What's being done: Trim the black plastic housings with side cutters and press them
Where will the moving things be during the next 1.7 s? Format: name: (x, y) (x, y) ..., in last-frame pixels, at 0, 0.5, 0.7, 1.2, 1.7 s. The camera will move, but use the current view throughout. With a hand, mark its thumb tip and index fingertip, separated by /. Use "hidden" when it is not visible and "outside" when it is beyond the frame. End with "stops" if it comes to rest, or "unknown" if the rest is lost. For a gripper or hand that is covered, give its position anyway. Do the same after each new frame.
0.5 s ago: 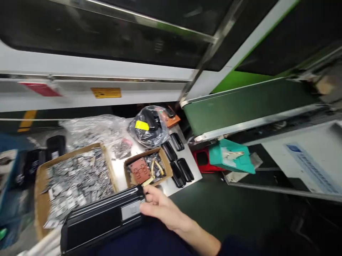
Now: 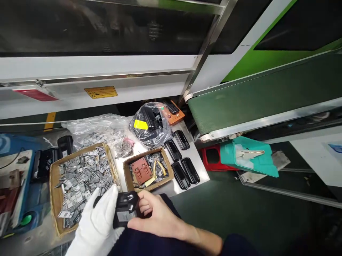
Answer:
black plastic housing: (120, 209) outside outside outside outside
yellow-handled side cutters: (158, 168) (158, 168) (156, 165) outside outside
left hand: (122, 208)/(114, 191) (88, 245)/(48, 235) outside outside outside
right hand: (129, 221)/(133, 204) (147, 167)/(152, 164) (147, 167)/(152, 165) outside outside

